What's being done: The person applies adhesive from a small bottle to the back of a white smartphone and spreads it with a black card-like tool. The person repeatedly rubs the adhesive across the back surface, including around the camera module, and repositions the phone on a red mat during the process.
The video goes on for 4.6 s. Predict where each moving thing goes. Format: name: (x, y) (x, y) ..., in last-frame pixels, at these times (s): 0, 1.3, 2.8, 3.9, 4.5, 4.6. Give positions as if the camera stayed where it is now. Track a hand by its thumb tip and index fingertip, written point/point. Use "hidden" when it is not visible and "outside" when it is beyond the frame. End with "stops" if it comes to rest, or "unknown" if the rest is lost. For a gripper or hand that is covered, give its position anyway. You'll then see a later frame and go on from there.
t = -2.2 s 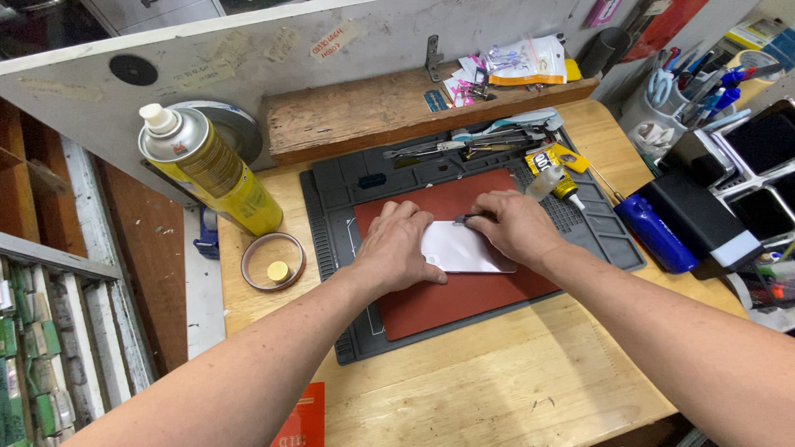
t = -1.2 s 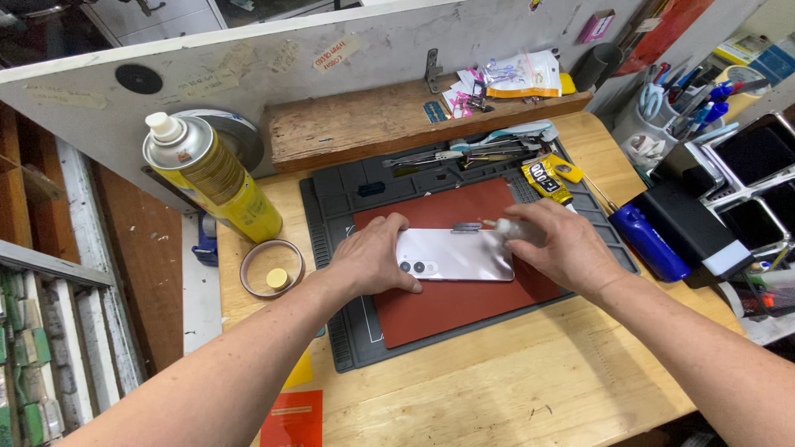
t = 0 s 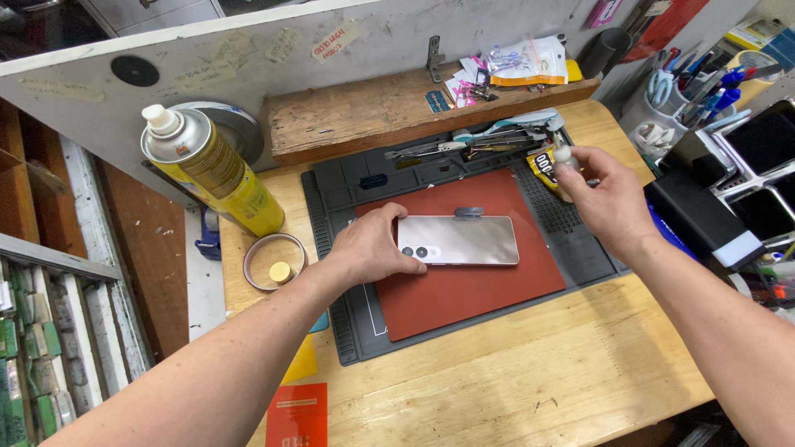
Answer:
small clear dropper bottle: (566, 170) (536, 173) stops
black card-like blade tool: (468, 212) (465, 211) (444, 209) stops
right hand: (556, 171)/(559, 158) (474, 216)/(479, 210) (446, 213)/(451, 208) stops

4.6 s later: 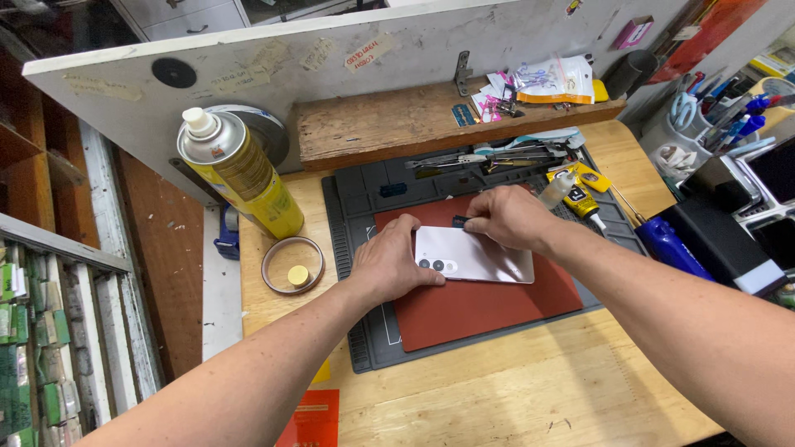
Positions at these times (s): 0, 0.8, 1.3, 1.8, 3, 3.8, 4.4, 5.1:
black card-like blade tool: (463, 222) (468, 221) (465, 222) (464, 223) (443, 220) (430, 221) stops
right hand: (467, 228)/(469, 221) (542, 228)/(546, 219) (473, 223)/(476, 216) (470, 229)/(473, 219) (447, 228)/(452, 222) (436, 225)/(439, 222) stops

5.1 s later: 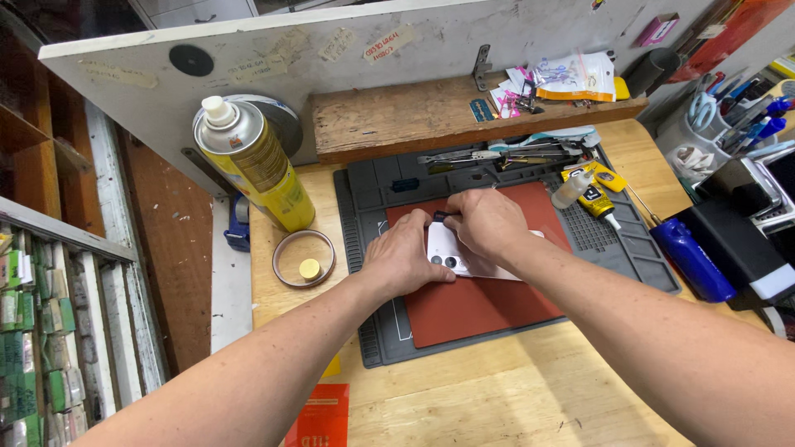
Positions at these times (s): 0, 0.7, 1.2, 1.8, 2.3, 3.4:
black card-like blade tool: (443, 216) (537, 216) (527, 225) (522, 223) stops
right hand: (449, 221)/(452, 212) (541, 222)/(542, 214) (532, 228)/(535, 223) (527, 225)/(532, 220) (530, 236)/(535, 231) (528, 233)/(531, 227)

